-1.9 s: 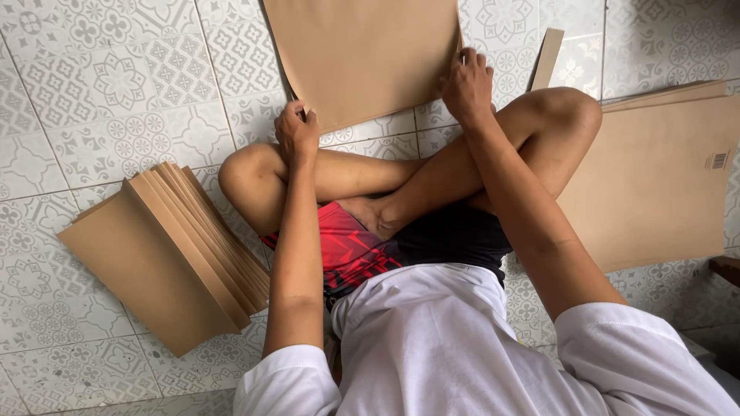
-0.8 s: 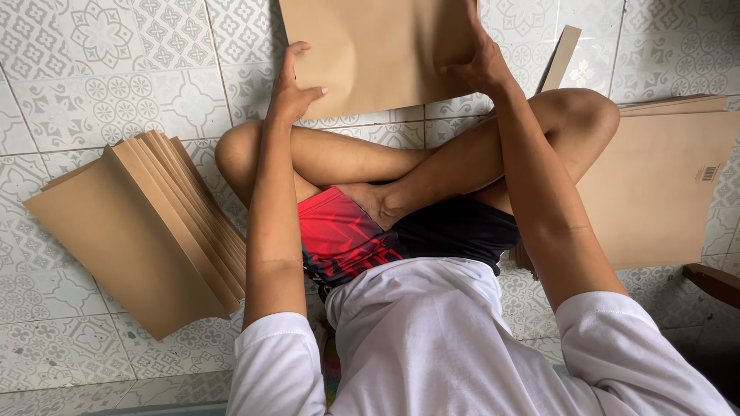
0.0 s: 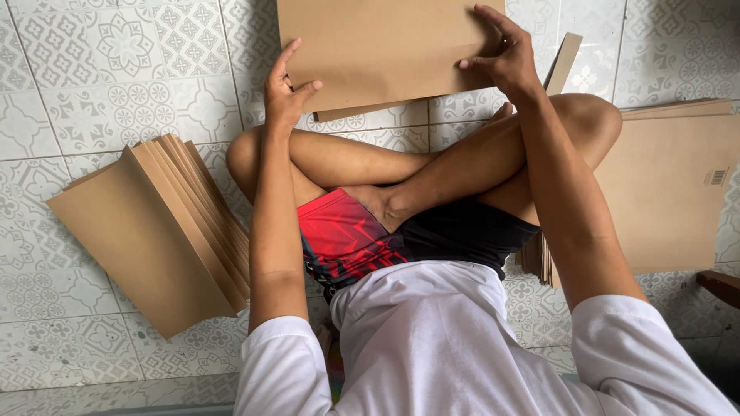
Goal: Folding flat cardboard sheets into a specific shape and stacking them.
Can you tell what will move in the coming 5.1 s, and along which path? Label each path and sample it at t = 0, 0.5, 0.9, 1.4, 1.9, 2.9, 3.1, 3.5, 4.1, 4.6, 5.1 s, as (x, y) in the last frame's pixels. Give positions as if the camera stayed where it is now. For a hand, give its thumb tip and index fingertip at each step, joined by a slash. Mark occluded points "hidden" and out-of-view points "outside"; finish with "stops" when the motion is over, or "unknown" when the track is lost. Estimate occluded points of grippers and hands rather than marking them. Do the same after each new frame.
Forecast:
brown cardboard sheet: (391, 46) (395, 49) (391, 55) (388, 57) (377, 58) (384, 57) (385, 55) (385, 47) (373, 57) (369, 57) (376, 59)
left hand: (320, 91)/(301, 46) (317, 78)/(311, 66) (324, 91)/(307, 49) (321, 83)/(314, 65) (321, 77)/(316, 76) (323, 80)/(315, 84) (319, 76)/(311, 80) (317, 75)/(311, 76) (323, 81)/(308, 83) stops
right hand: (458, 69)/(470, 15) (464, 55)/(471, 28) (469, 67)/(468, 14) (461, 54)/(460, 35) (431, 63)/(438, 28) (441, 71)/(470, 27) (462, 55)/(480, 18) (461, 43)/(467, 24) (432, 58)/(452, 23) (401, 81)/(439, 14) (388, 72)/(396, 39)

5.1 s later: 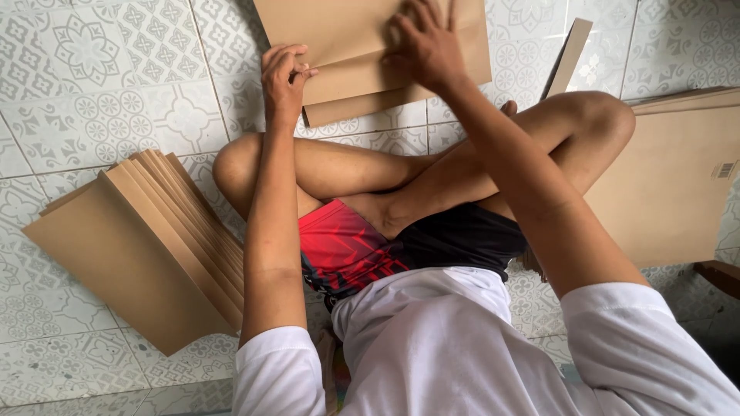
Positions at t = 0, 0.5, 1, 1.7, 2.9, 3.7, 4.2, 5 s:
brown cardboard sheet: (370, 42) (375, 33) (368, 33) (370, 36) (363, 25) (360, 29) (363, 41) (370, 55)
left hand: (313, 69)/(299, 73) (307, 60)/(297, 58) (304, 57)/(298, 49) (323, 91)/(318, 48) (328, 62)/(325, 45) (324, 69)/(333, 52) (314, 63)/(325, 65) (337, 83)/(339, 59)
right hand: (383, 54)/(392, 17) (451, 38)/(463, 4) (447, 21)/outside (447, 58)/outside (389, 43)/(411, 4) (400, 49)/(386, 30) (404, 59)/(383, 48) (400, 74)/(384, 48)

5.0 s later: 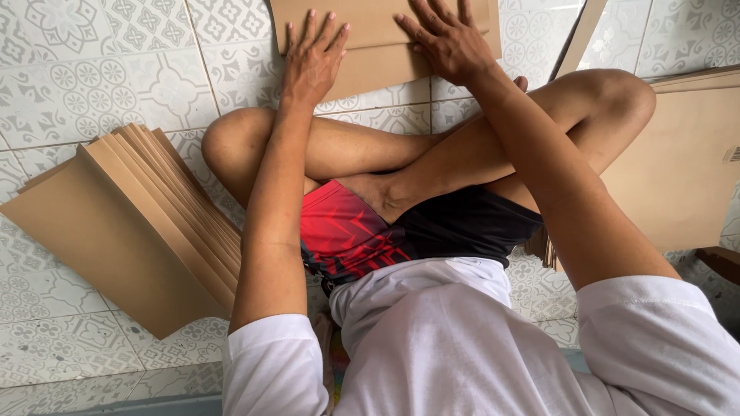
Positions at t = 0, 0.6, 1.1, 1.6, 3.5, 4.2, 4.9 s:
brown cardboard sheet: (382, 21) (383, 25) (394, 19) (386, 17) (396, 11) outside outside
left hand: (344, 52)/(347, 25) (346, 55)/(350, 34) (396, 45)/(392, 6) (404, 3)/outside (315, 9)/outside (351, 62)/(337, 31) (360, 47)/(303, 16)
right hand: (414, 43)/(398, 12) (418, 41)/(404, 13) (422, 99)/(406, 17) (422, 99)/(408, 19) unknown

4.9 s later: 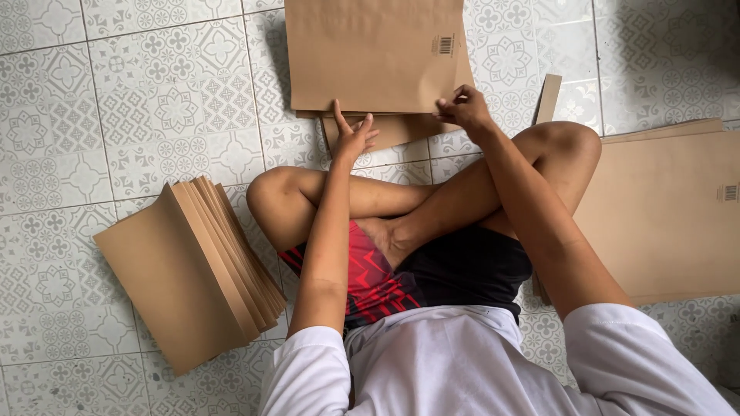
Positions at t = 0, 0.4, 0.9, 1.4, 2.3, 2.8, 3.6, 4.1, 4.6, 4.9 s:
brown cardboard sheet: (375, 49) (357, 69) (388, 71) (398, 54) (401, 64) (393, 70) (395, 105) (393, 109) stops
left hand: (371, 119)/(334, 104) (345, 116)/(322, 109) (380, 119)/(371, 115) (323, 98)/(318, 93) (314, 41)/(319, 27) (324, 96)/(295, 65) (344, 148)/(336, 97) (351, 145)/(339, 99) (343, 143)/(337, 110) (345, 141)/(342, 110)
right hand: (440, 102)/(451, 102) (448, 124)/(436, 121) (439, 102)/(460, 87) (467, 86)/(490, 57) (481, 25)/(471, 18) (466, 30)/(466, 28) (457, 127)/(458, 75) (458, 120)/(458, 78) (457, 119)/(454, 91) (455, 117)/(450, 93)

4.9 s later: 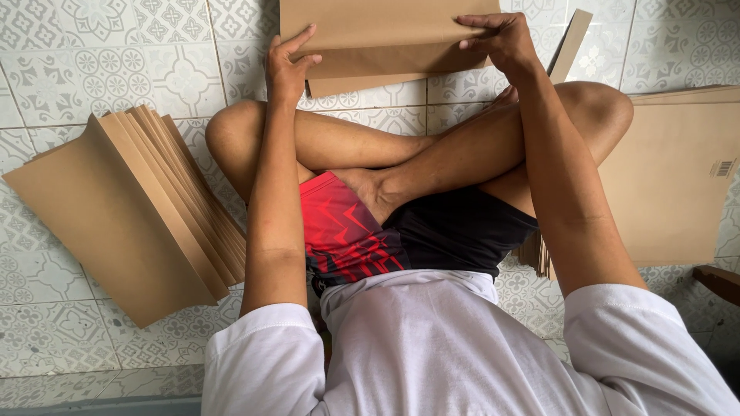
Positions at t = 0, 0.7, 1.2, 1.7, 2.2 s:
left hand: (323, 65)/(320, 22) (337, 61)/(345, 29) (349, 52)/(356, 51) (339, 39)/(350, 41) (357, 67)/(358, 40)
right hand: (458, 45)/(457, 12) (428, 59)/(424, 30) (418, 57)/(410, 39) (430, 36)/(420, 22) (424, 58)/(415, 30)

